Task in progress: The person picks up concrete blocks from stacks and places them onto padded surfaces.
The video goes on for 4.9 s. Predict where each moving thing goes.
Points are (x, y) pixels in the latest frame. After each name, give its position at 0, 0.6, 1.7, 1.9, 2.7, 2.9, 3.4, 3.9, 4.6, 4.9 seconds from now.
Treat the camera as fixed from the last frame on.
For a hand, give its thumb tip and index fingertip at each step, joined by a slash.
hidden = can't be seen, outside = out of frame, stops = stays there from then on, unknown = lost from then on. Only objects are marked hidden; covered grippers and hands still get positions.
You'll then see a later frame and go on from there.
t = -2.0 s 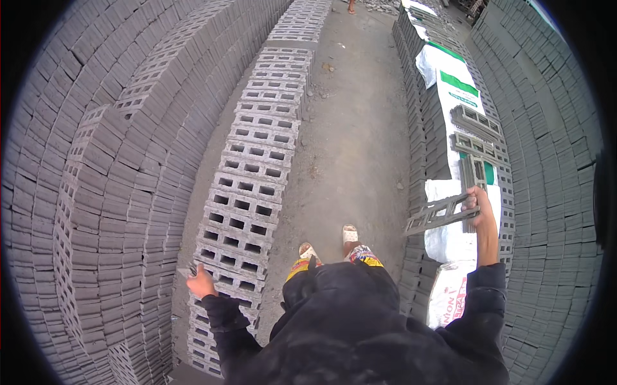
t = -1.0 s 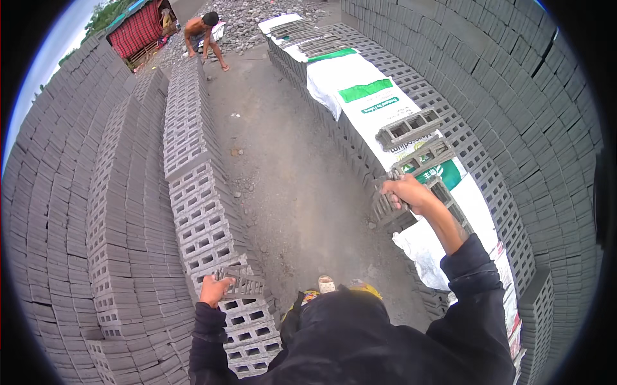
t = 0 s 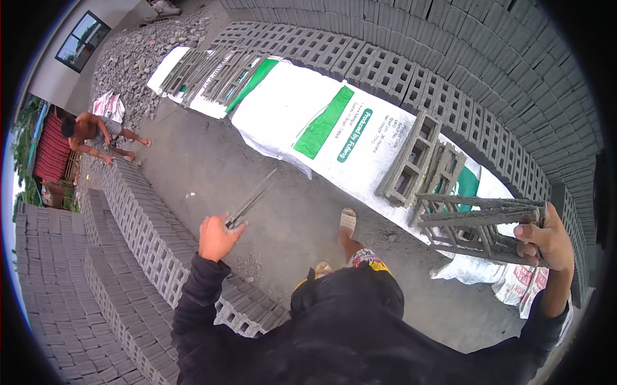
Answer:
bunch of thin ladder-shaped concrete block slices: (479, 229) (471, 119) (298, 108) (288, 101) stops
bunch of thin ladder-shaped concrete block slices: (251, 200) (235, 110) (137, 159) (134, 129) (144, 65) (146, 60) (159, 51) (171, 58) stops
left hand: (243, 224)/(230, 221) (215, 119)/(202, 122) (139, 175)/(134, 180) (136, 150)/(131, 153) (135, 101)/(137, 92) (138, 97)/(142, 88) (160, 77)/(161, 66) (170, 82)/(168, 72) (177, 80)/(172, 69) (178, 80)/(173, 69)
right hand: (518, 232)/(521, 224) (490, 94)/(497, 97) (281, 146)/(285, 144) (252, 126)/(259, 128) (172, 62)/(164, 68) (173, 61)/(168, 63) (169, 59)/(170, 58) (177, 66)/(183, 69) (189, 56)/(193, 49) (192, 53)/(190, 53)

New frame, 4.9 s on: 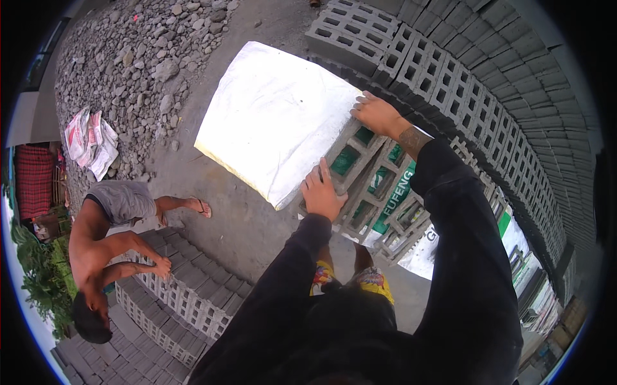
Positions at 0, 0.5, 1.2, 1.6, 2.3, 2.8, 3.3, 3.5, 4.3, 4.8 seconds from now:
bunch of thin ladder-shaped concrete block slices: (349, 154) (348, 154) (346, 159) (342, 160) (345, 159) (358, 165) stops
thick bundle of concrete block slices: (407, 229) (407, 229) (407, 229) (407, 229) (407, 229) (407, 229) (407, 229) (407, 229) (454, 204) (449, 203)
low stack of thin concrete block slices: (378, 185) (378, 185) (378, 185) (378, 185) (378, 185) (391, 175) (371, 163) (382, 168) (380, 180) (380, 180)
right hand: (365, 114)/(356, 109) (366, 115)/(365, 113) (382, 130)/(390, 109) (339, 195)/(331, 197) (344, 194)/(331, 199) (387, 202)/(389, 202) (360, 199)/(354, 205) (363, 202)/(361, 206) (411, 236)/(408, 235) (393, 247)/(390, 245)

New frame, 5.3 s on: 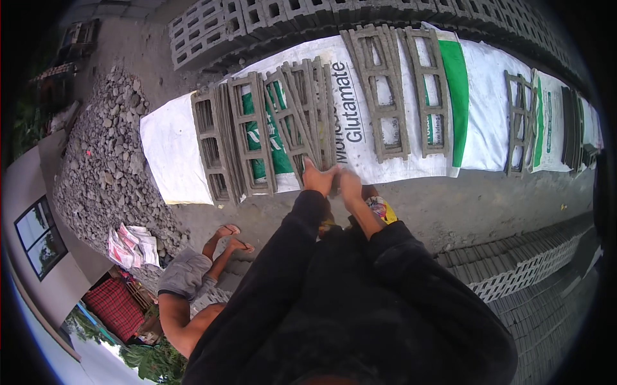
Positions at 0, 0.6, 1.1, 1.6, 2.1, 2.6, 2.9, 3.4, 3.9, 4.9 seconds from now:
thick bundle of concrete block slices: (307, 120) (295, 123) (295, 132) (295, 132) (292, 130) (308, 131) (311, 136) (333, 134) (334, 141) (347, 142)
left hand: (336, 165)/(307, 158) (317, 173)/(303, 163) (316, 186)/(303, 175) (314, 184)/(306, 177) (308, 178)/(302, 170) (328, 181)/(325, 181) (326, 187)/(323, 187) (348, 184)/(340, 181) (353, 182)/(346, 179) (353, 184)/(348, 179)
right hand: (340, 168)/(340, 171) (299, 136)/(314, 140) (287, 133)/(285, 141) (283, 143)/(282, 142) (276, 136)/(277, 134) (299, 138)/(300, 139) (298, 141)/(299, 144) (329, 131)/(338, 131) (331, 138)/(341, 115) (356, 116)/(355, 115)

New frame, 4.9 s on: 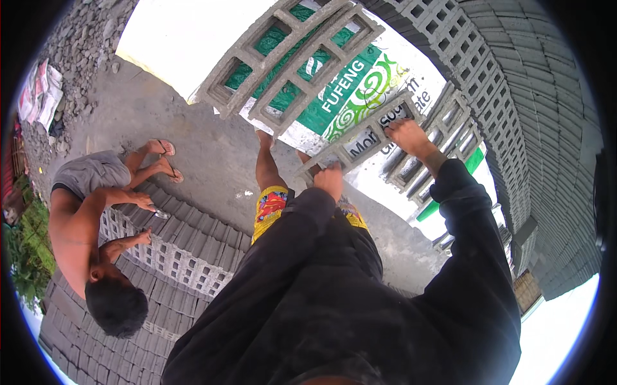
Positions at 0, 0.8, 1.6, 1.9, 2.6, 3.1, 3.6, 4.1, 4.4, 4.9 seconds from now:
thick bundle of concrete block slices: (362, 141) (358, 142) (328, 111) (316, 74) (312, 72) (315, 71) (320, 71) (323, 66) stops
small pile of thin concrete block slices: (460, 146) (460, 146) (460, 146) (460, 146) (460, 146) (460, 146) (460, 146) (460, 146) (460, 146) (458, 172)
left hand: (337, 177)/(334, 169) (319, 170)/(318, 165) (285, 157)/(280, 153) (274, 126)/(268, 123) (275, 123)/(267, 128) (259, 128)/(250, 134) (254, 68)/(241, 53) (268, 82)/(263, 78) (345, 115)/(339, 110) (405, 181)/(401, 173)
right hand: (394, 134)/(393, 132) (397, 109)/(412, 100) (386, 66)/(396, 58) (370, 32)/(382, 24) (365, 27)/(372, 19) (383, 65)/(374, 70) (357, 69)/(353, 60) (412, 161)/(420, 164) (426, 173)/(437, 177) (436, 165)/(434, 172)

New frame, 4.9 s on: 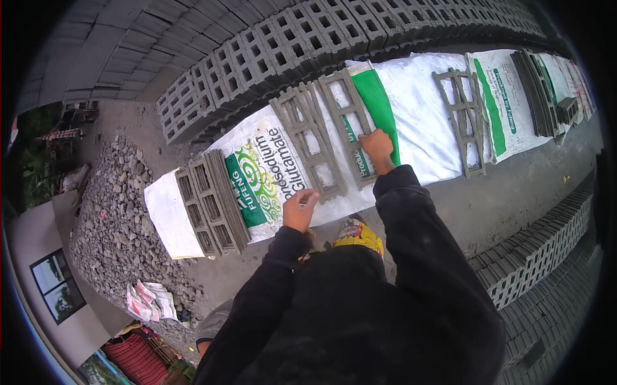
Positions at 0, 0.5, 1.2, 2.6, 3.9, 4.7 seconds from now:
pile of thin concrete block slices: (310, 142) (310, 142) (299, 140) (306, 136) (288, 172) (281, 169)
small pile of thin concrete block slices: (351, 125) (341, 127) (316, 129) hidden hidden hidden
left hand: (316, 194)/(314, 190) (312, 186)/(311, 187) (302, 151)/(298, 163) (330, 132)/(319, 140) (294, 170)/(301, 168) (280, 172)/(285, 169)
right hand: (359, 134)/(375, 134) (351, 136)/(360, 137) (314, 153)/(328, 154) (328, 175)/(343, 169) (289, 152)/(296, 161) (277, 156)/(274, 164)

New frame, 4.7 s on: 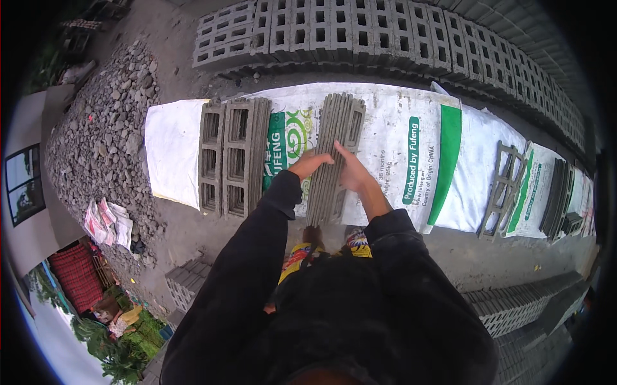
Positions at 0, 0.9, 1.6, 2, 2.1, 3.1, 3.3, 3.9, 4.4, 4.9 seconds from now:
pile of thin concrete block slices: (334, 154) (348, 169) (354, 166) (339, 178) (336, 179) (255, 186) (220, 165) (217, 173) (243, 164) (245, 165)
left hand: (330, 156)/(331, 153) (336, 165)/(334, 161) (339, 160)/(338, 150) (304, 181)/(302, 174) (295, 184)/(298, 180) (241, 219)/(249, 213) (212, 212)/(217, 195) (199, 211)/(196, 188) (229, 205)/(226, 186) (231, 200)/(231, 182)
right hand: (337, 140)/(325, 144) (344, 164)/(337, 161) (351, 165)/(343, 161) (337, 167)/(329, 162) (335, 168)/(331, 164) (279, 165)/(268, 162) (233, 151)/(232, 150) (220, 168)/(224, 162) (247, 162)/(258, 159) (249, 160)/(260, 161)

